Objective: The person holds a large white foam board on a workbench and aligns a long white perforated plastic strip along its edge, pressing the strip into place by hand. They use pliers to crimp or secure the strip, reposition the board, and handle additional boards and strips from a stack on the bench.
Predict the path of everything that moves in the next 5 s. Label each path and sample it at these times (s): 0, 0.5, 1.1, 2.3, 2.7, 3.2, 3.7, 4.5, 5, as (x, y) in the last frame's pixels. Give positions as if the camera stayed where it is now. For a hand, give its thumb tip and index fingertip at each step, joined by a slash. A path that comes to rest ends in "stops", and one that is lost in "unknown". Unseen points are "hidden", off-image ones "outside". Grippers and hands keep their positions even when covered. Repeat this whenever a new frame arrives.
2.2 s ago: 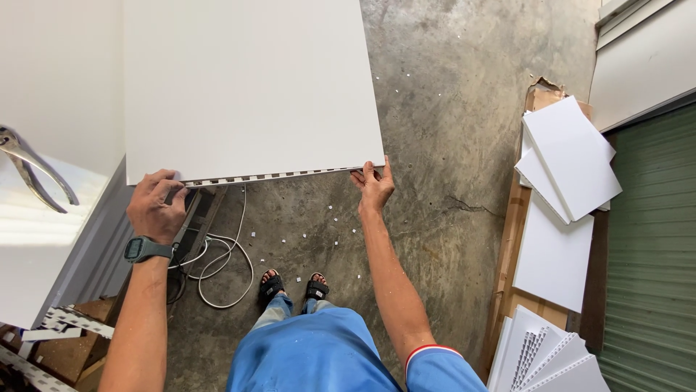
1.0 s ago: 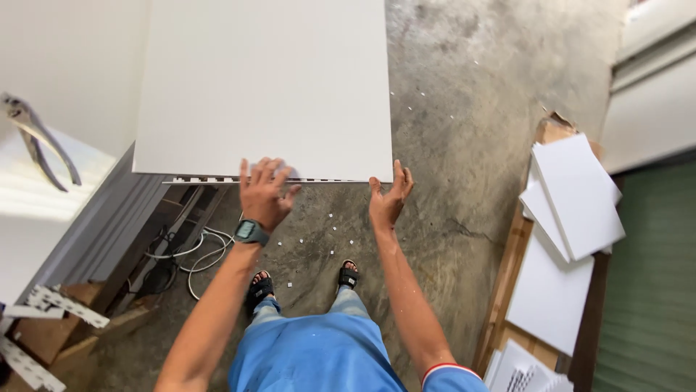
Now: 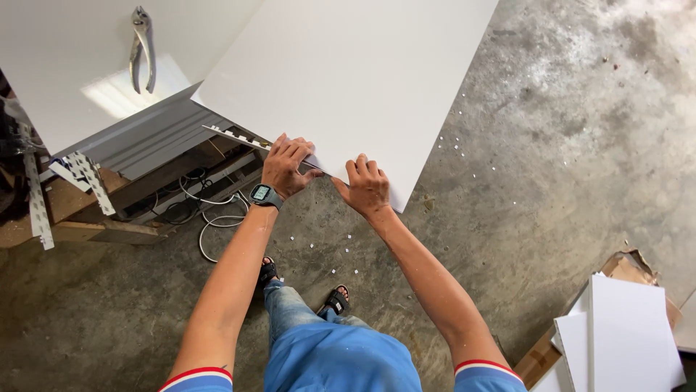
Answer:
large white board: (348, 76) (356, 73) (368, 59) (335, 87) (329, 97) (348, 85) (374, 67) (387, 61) (391, 57)
white perforated plastic strip: (294, 159) (292, 164) (297, 169) (282, 155) (305, 172) (307, 172) (320, 178) (316, 176) (308, 173)
left hand: (323, 174)/(311, 151) (298, 173)/(285, 138) (258, 151)/(247, 118) (270, 143)/(272, 143) (302, 156)/(294, 153) (302, 164)/(300, 163) (275, 149)/(243, 142) (262, 140)/(219, 132) (241, 137)/(199, 133)
right hand: (334, 178)/(354, 165) (333, 184)/(356, 173) (334, 189)/(357, 179) (329, 183)/(357, 174) (404, 215)/(425, 182) (411, 225)/(402, 217) (418, 222)/(408, 215) (420, 222)/(411, 216) (406, 223)/(397, 217)

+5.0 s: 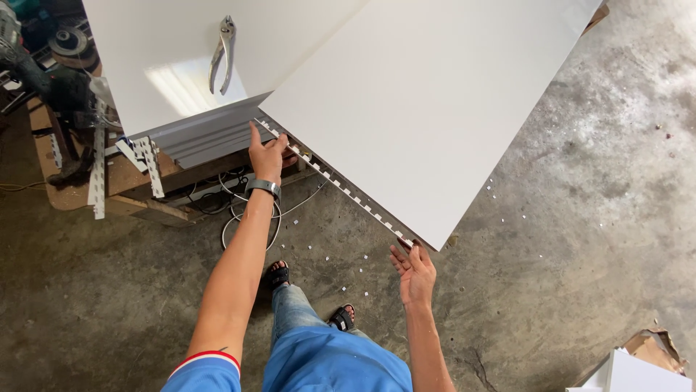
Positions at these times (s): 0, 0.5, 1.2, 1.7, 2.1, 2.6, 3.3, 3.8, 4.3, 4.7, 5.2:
large white board: (435, 93) (435, 93) (393, 119) (384, 117) (387, 117) (395, 117) (402, 102) (403, 100) (404, 101) (407, 108) (406, 109)
white perforated plastic strip: (335, 182) (336, 178) (333, 182) (326, 176) (329, 172) (340, 175) (338, 165) (338, 162) (338, 164) (346, 171) (345, 172)
left hand: (283, 137)/(248, 126) (287, 134)/(251, 115) (286, 131)/(255, 110) (287, 135)/(263, 117) (290, 133)/(261, 111) (309, 136)/(298, 110) (373, 203)/(391, 166) (375, 198)/(390, 163) (328, 162)/(347, 127) (333, 164)/(341, 121) (374, 199)/(377, 154)
right hand: (417, 248)/(410, 242) (415, 244)/(408, 236) (410, 246)/(411, 234) (407, 251)/(443, 233) (398, 235)/(419, 222) (410, 234)/(431, 225) (415, 236)/(434, 222) (408, 226)/(434, 224) (412, 229)/(433, 224) stops

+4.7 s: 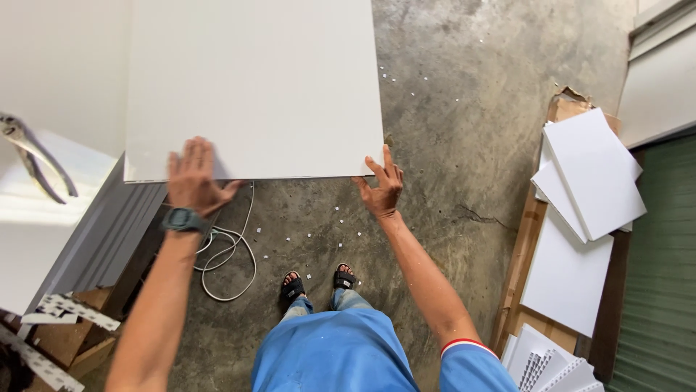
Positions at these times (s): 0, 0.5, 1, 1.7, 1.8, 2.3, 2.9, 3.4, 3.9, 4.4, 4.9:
large white board: (253, 78) (253, 80) (247, 68) (244, 49) (241, 47) (237, 44) (231, 60) (225, 83) (231, 82) (224, 82) (230, 80)
white perforated plastic strip: (253, 180) (254, 181) (255, 177) (259, 173) (257, 172) (255, 173) (243, 173) (231, 179) (237, 180) (227, 183) (232, 183)
left hand: (238, 183)/(206, 140) (298, 181)/(266, 141) (295, 173)/(261, 140) (193, 176)/(145, 143) (165, 178)/(123, 148) (140, 180)/(122, 150) (131, 184)/(112, 152) (122, 183)/(111, 163) (139, 192)/(106, 158) (254, 188)/(218, 183) (277, 177)/(227, 186)
right hand: (352, 176)/(366, 159) (351, 177)/(365, 159) (347, 173)/(362, 156) (340, 168)/(355, 151) (341, 169)/(355, 152) (339, 170)/(353, 153) (331, 170)/(345, 153) (327, 172)/(341, 154) (327, 174)/(340, 157) (322, 177)/(336, 159) (326, 177)/(342, 159)

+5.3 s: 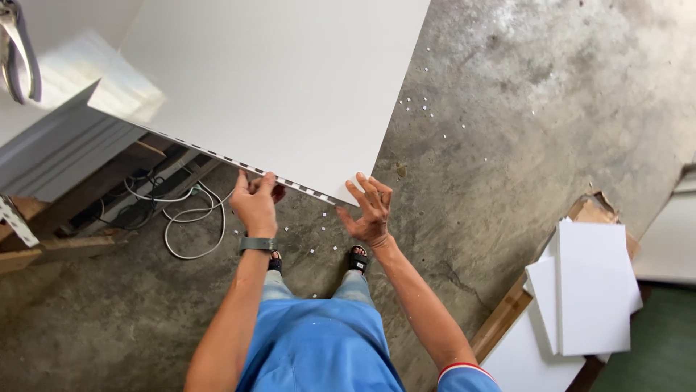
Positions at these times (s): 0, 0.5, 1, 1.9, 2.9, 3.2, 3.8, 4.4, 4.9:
large white board: (266, 74) (286, 97) (316, 102) (328, 81) (308, 28) (271, 18) (265, 25) (265, 25) (275, 39)
white perforated plastic strip: (223, 158) (206, 195) (246, 205) (255, 207) (233, 212) (82, 219) outside outside outside
metal pliers: (17, 49) (17, 49) (17, 49) (17, 49) (17, 49) (17, 49) (48, 39) (131, 185) (153, 161)
left hand: (270, 174)/(246, 161) (244, 203)/(243, 200) (285, 215)/(278, 211) (294, 216)/(288, 212) (274, 222)/(266, 219) (146, 241)/(138, 238) outside (132, 81)/(139, 65) (185, 103)/(186, 76)
right hand: (339, 204)/(349, 183) (349, 226)/(344, 206) (361, 229)/(352, 214) (366, 227)/(352, 216) (370, 223)/(346, 208) (325, 214)/(308, 195) (41, 88)/(67, 56) (144, 228)/(144, 215) (175, 181)/(165, 179)

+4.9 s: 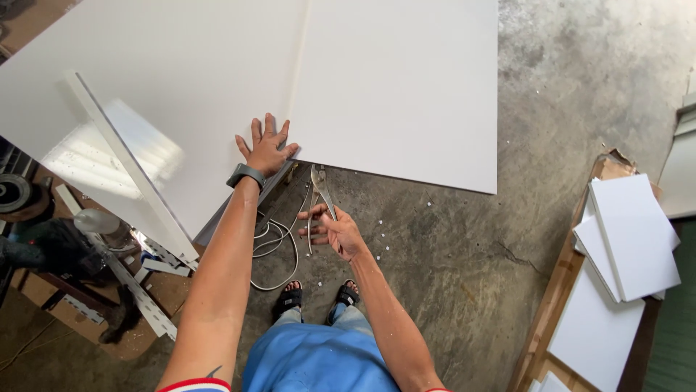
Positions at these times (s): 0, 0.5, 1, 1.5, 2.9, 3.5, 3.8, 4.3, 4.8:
large white board: (400, 78) (395, 78) (390, 77) (394, 72) (386, 79) (383, 75) (389, 73) (382, 75) (377, 63)
metal pliers: (321, 198) (306, 196) (330, 194) (282, 181) (322, 195) (342, 191) (288, 180) (345, 188) (333, 200)
left hand: (298, 146)/(288, 124) (299, 144)/(290, 123) (298, 142)/(289, 120) (296, 140)/(288, 119) (293, 138)/(283, 114) (293, 137)/(283, 113) (292, 137)/(282, 113) (289, 135)/(280, 111) (285, 133)/(288, 107)
right hand: (324, 212)/(316, 212) (313, 199)/(299, 213) (339, 191)/(336, 213) (286, 185)/(264, 199) (331, 199)/(323, 213) (348, 192)/(349, 211) (289, 178)/(268, 185) (350, 188)/(355, 208) (333, 217)/(327, 227)

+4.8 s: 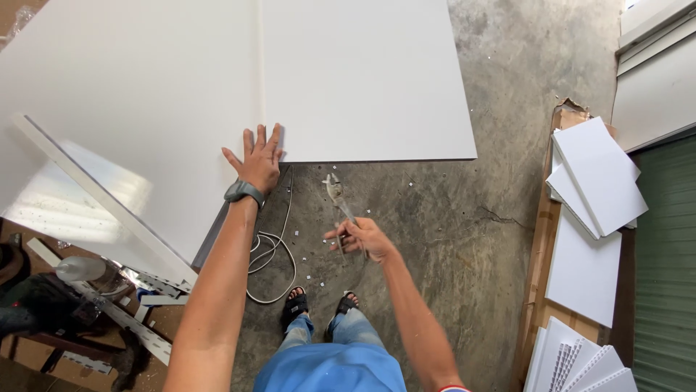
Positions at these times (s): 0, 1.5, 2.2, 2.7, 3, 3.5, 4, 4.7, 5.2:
metal pliers: (341, 207) (353, 197) (315, 194) (375, 190) (345, 204) (344, 197) (307, 186) (372, 192) (357, 199)
left hand: (279, 151)/(277, 125) (285, 156)/(264, 134) (285, 151)/(263, 127) stops
right hand: (344, 223)/(341, 234) (357, 194)/(358, 219) (318, 197)/(306, 215) (384, 193)/(395, 206) (359, 215)/(349, 227) (354, 200)/(347, 212) (311, 184)/(289, 193) (379, 193)/(393, 208) (365, 204)/(354, 220)

